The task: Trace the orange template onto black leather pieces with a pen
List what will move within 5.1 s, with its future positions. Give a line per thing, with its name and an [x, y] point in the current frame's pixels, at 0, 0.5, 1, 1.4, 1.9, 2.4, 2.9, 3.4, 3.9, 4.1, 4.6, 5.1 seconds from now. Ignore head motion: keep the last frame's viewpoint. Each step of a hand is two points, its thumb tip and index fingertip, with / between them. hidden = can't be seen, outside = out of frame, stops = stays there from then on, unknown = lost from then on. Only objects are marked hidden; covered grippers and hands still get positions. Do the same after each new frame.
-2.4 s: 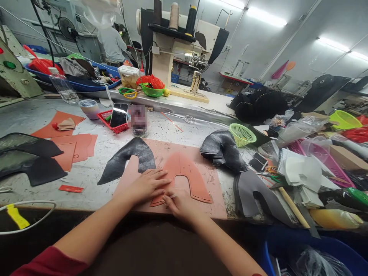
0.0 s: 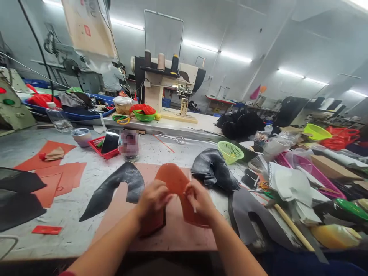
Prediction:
orange U-shaped template: [173, 179] [224, 158] [258, 174] [258, 168] [255, 166] [176, 173] [168, 185] [170, 189] [168, 190] [169, 190] [168, 190] [170, 185]
white marking pen: [193, 195] [240, 175] [282, 205] [286, 210] [286, 214] [208, 196] [194, 211] [200, 229] [197, 226] [169, 220] [181, 213] [203, 234]
black leather piece: [163, 219] [210, 164] stops
black leather piece: [124, 176] [123, 176] [124, 176] [126, 175] [121, 150] [180, 203] [169, 198] hidden hidden hidden hidden hidden
left hand: [167, 193]/[164, 195] [115, 181]/[108, 179] [118, 180]/[110, 176] [124, 176]/[115, 171] [125, 155]/[123, 147] [158, 180]/[159, 173] [151, 216]/[158, 203] [152, 217]/[159, 206] [151, 220]/[158, 207] [151, 220]/[158, 207] [151, 220]/[158, 208] [180, 215]/[184, 204]
right hand: [189, 190]/[188, 191] [234, 168]/[236, 172] [267, 198]/[269, 199] [271, 202]/[270, 203] [269, 204]/[267, 207] [200, 186]/[199, 187] [186, 214]/[186, 209] [192, 225]/[190, 225] [183, 215]/[177, 212] [165, 218]/[161, 222] [175, 213]/[173, 221] [196, 228]/[191, 228]

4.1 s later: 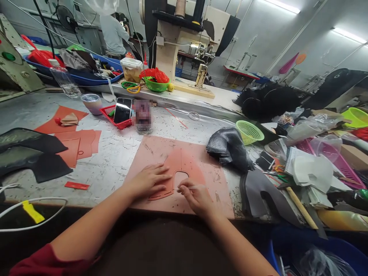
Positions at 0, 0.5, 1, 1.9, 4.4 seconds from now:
orange U-shaped template: [181, 163] [182, 162] [182, 158] [182, 158] [185, 143]
white marking pen: [184, 189] [195, 184] [214, 202] [224, 192] [217, 165]
left hand: [164, 187]/[171, 177] [165, 187]/[171, 178] [191, 185]/[195, 176] [191, 184]/[195, 175] unknown
right hand: [181, 186]/[177, 190] [189, 183]/[186, 189] [207, 197]/[202, 196] [221, 185]/[217, 189] [209, 158]/[209, 157]

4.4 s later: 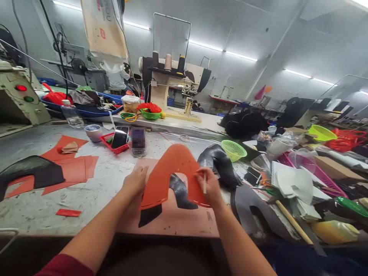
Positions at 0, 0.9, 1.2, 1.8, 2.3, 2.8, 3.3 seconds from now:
orange U-shaped template: [175, 163] [168, 179] [168, 180] [167, 179] [167, 180] [169, 178] [167, 177]
white marking pen: [205, 182] [194, 192] [192, 194] [188, 196] [195, 202] [201, 207] [200, 210]
right hand: [197, 176]/[197, 175] [189, 191]/[187, 191] [187, 192]/[184, 193] [185, 193]/[179, 191] [149, 217]/[146, 222] [195, 205]/[192, 204] [195, 205]/[190, 204]

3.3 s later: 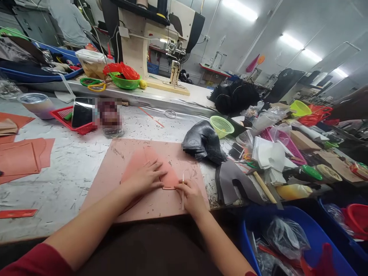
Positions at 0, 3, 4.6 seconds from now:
orange U-shaped template: [147, 161] [224, 127] [133, 159]
white marking pen: [183, 192] [237, 166] [161, 162]
left hand: [163, 184]/[166, 173] [103, 143]/[104, 129] unknown
right hand: [179, 187]/[173, 187] [227, 157]/[228, 156] [157, 163]/[156, 163]

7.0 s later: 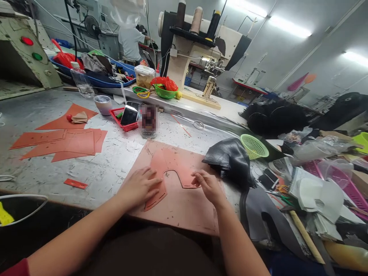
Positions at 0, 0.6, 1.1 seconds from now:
white marking pen: [200, 178] [201, 183] [202, 187]
left hand: [157, 188]/[161, 181] [157, 189]/[159, 182] [180, 180]/[183, 171]
right hand: [192, 174]/[188, 180] [175, 186]/[173, 190] [197, 185]/[192, 184]

